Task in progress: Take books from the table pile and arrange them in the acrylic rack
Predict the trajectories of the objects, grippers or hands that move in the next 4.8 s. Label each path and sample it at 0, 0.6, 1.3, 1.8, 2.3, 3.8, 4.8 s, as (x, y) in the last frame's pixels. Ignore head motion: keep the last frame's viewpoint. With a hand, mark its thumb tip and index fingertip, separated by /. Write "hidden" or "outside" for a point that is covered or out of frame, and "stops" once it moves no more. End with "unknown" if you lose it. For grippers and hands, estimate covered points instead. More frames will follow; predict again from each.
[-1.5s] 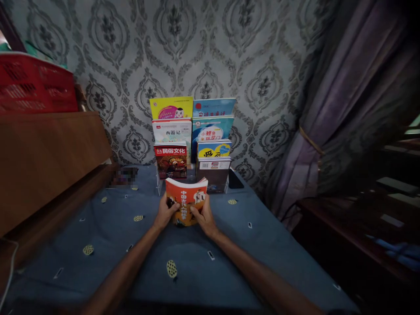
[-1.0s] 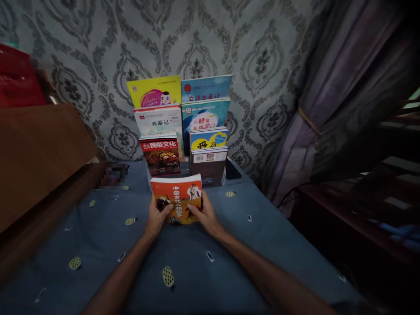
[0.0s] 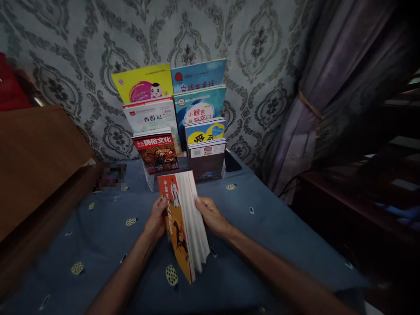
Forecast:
orange book with historical figures and horse cover: (180, 224) (177, 205) (160, 187) (157, 165) (160, 178) (162, 171) (164, 170)
left hand: (168, 198)/(172, 195) (162, 200)/(158, 195) (140, 176)/(147, 179) (137, 156)/(139, 151) (148, 177)/(147, 171) (143, 165)/(144, 165) (145, 167)/(147, 165)
right hand: (196, 199)/(193, 215) (182, 211)/(177, 202) (171, 192)/(164, 175) (169, 168)/(165, 156) (171, 172)/(169, 171) (177, 161)/(172, 156) (178, 162)/(172, 154)

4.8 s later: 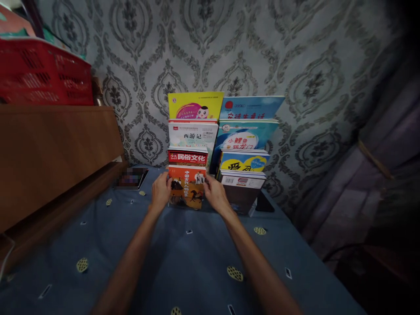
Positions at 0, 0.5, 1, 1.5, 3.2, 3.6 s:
left hand: (170, 179)/(172, 177) (169, 175)/(169, 167) (168, 175)/(171, 169) (162, 174)/(165, 168) unknown
right hand: (204, 183)/(200, 173) (205, 180)/(199, 177) (203, 181)/(199, 177) (199, 187)/(200, 182) (192, 224)/(191, 219) (191, 225)/(191, 221)

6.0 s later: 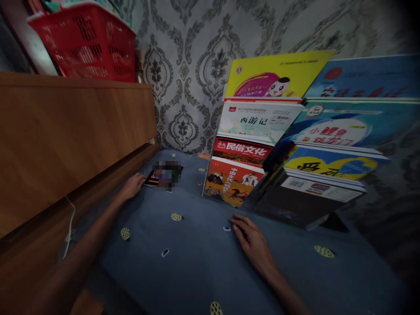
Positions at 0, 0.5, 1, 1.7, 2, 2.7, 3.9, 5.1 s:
black animal book with lion cover: (164, 175) (164, 175) (165, 174) (168, 179) (168, 209) (168, 215) (168, 215) (239, 258)
left hand: (144, 180)/(148, 180) (161, 159)/(163, 159) (171, 165)/(164, 162) (161, 171)/(153, 167) (163, 187)/(159, 184) (143, 189)/(138, 184) (140, 190)/(139, 185) (224, 227)/(232, 218)
right hand: (234, 226)/(227, 222) (234, 227)/(228, 221) (234, 225)/(226, 220) (232, 225)/(225, 221) (232, 226)/(225, 221) (232, 226)/(224, 221) (248, 226)/(244, 213) (237, 246)/(228, 230)

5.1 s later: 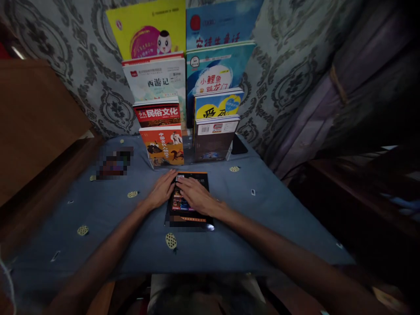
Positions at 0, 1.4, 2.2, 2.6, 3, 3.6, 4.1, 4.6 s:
black animal book with lion cover: (190, 199) (195, 199) (195, 199) (195, 199) (195, 200) (185, 182) (182, 199) (182, 201)
left hand: (173, 184)/(178, 174) (179, 205)/(188, 194) (215, 244)/(226, 230) (185, 196)/(183, 182) (176, 181)/(169, 171) (177, 174)/(174, 163) (157, 208)/(176, 199) (162, 189)/(167, 181)
right hand: (182, 192)/(175, 185) (203, 182)/(199, 172) (203, 183)/(201, 172) (203, 183)/(203, 175) (204, 184)/(203, 179) (198, 178)/(193, 176) (200, 196)/(190, 195) (187, 194)/(177, 195)

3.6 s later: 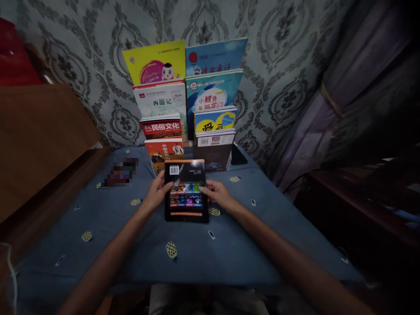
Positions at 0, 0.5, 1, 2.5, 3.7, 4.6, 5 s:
black animal book with lion cover: (186, 190) (182, 206) (182, 208) (183, 207) (180, 206) (176, 206) (166, 203)
left hand: (177, 181)/(175, 172) (158, 215)/(177, 207) (164, 197)/(169, 190) (194, 215)/(204, 208) (168, 185)/(174, 181) (176, 191)/(179, 187) (188, 203)/(184, 193)
right hand: (198, 186)/(193, 184) (200, 204)/(191, 203) (188, 202)/(178, 203) (193, 185)/(187, 178) (163, 223)/(157, 219) (190, 228)/(185, 219) (192, 202)/(183, 203)

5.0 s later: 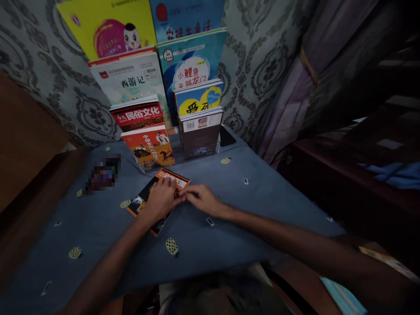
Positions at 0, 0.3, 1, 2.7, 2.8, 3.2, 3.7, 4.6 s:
black animal book with lion cover: (158, 200) (158, 197) (158, 198) (160, 196) (160, 196) (160, 195) (161, 195) (172, 196)
left hand: (181, 195)/(176, 185) (181, 193)/(177, 191) (181, 190)/(177, 192) (169, 211)/(175, 211) unknown
right hand: (186, 194)/(176, 197) (196, 170)/(189, 165) (190, 180)/(181, 175) (176, 199)/(170, 187) (175, 202)/(170, 187) (174, 217)/(168, 190) (175, 223)/(168, 190) (184, 182)/(183, 169)

